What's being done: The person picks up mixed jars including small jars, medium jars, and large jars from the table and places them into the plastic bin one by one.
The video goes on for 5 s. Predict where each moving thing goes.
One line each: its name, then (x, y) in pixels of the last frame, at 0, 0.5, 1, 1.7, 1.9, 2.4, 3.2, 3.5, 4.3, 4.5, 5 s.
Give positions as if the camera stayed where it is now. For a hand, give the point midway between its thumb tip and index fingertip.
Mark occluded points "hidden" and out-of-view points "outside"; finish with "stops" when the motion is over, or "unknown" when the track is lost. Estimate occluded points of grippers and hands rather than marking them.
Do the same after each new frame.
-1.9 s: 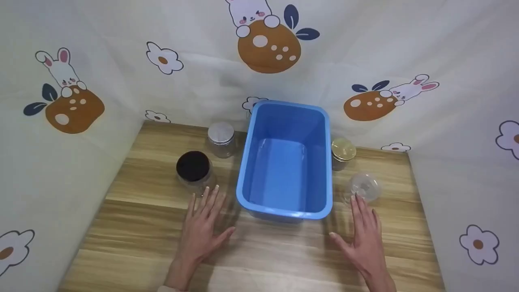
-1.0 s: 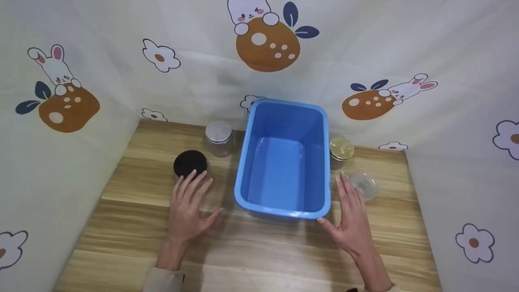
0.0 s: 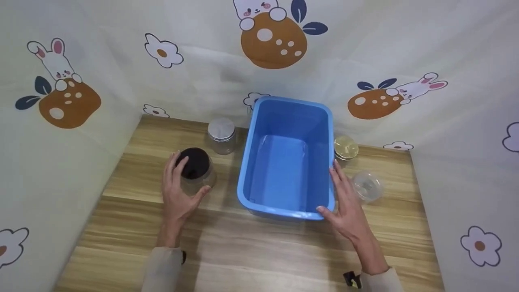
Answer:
clear jar with black lid: (196, 170) (196, 170) (197, 169) (197, 169) (197, 168) (197, 167) (203, 164) (204, 163) (215, 152) (219, 150) (232, 132)
left hand: (195, 174) (193, 169) (190, 167) (187, 165) (188, 164) (188, 162) (195, 160) (196, 159) (211, 146) (216, 147) (233, 129)

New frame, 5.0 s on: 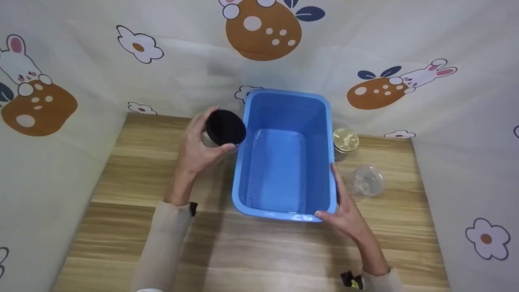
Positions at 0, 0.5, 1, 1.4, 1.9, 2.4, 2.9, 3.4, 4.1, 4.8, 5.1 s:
clear jar with black lid: (221, 135) (230, 128) (239, 123) (246, 119) (254, 114) (262, 109) (272, 105) (280, 109) (289, 112) (290, 120) (288, 121)
left hand: (224, 130) (236, 122) (251, 114) (261, 111) (269, 104) (282, 100) (295, 102) (311, 109) (319, 113) (320, 121) (316, 121)

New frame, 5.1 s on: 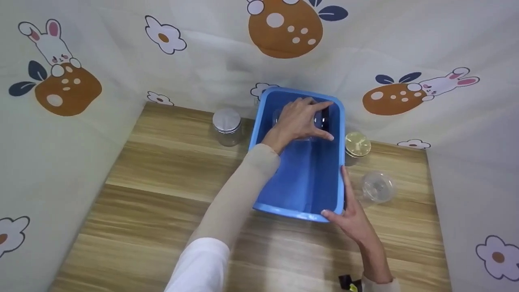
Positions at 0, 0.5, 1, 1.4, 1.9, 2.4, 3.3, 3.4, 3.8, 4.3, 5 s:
clear jar with black lid: (301, 120) (299, 122) (297, 127) (294, 128) (294, 130) (292, 133) (294, 135) (293, 135) (293, 135) (292, 135) (287, 146)
left hand: (330, 122) (328, 124) (326, 127) (324, 129) (322, 132) (320, 136) (317, 139) (317, 139) (317, 138) (318, 136) (323, 129)

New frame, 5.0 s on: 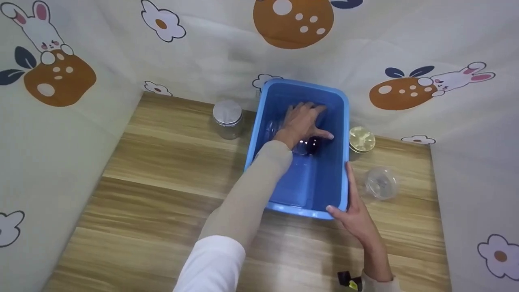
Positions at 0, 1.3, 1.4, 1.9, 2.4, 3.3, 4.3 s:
left hand: (327, 124) (349, 119) (350, 120) (357, 123) (352, 118) (317, 100) (280, 97)

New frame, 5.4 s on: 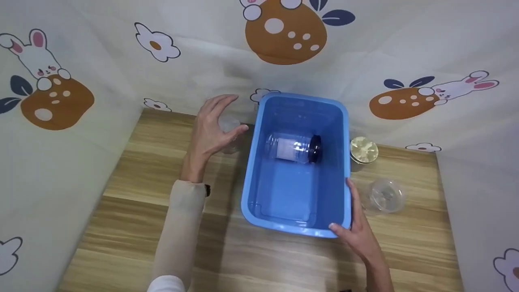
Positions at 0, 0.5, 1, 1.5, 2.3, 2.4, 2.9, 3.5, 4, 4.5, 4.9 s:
left hand: (241, 114) (234, 119) (232, 125) (231, 128) (226, 127) (225, 127) (224, 129) (224, 130) (225, 131) (222, 128) (226, 125)

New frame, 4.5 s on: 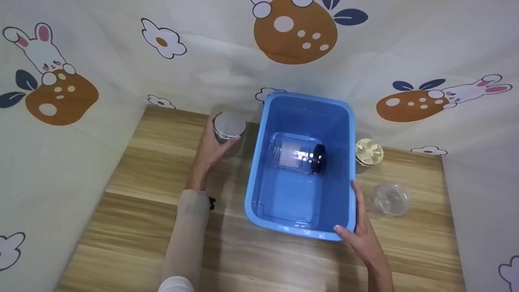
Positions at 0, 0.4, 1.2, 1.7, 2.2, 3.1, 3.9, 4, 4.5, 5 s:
clear jar with silver lid: (230, 132) (232, 130) (233, 124) (236, 122) (244, 120) (262, 119) (276, 126) (278, 127) (285, 137) (291, 143)
left hand: (227, 127) (231, 124) (234, 119) (241, 118) (249, 117) (271, 119) (286, 126) (288, 129) (298, 137) (304, 143)

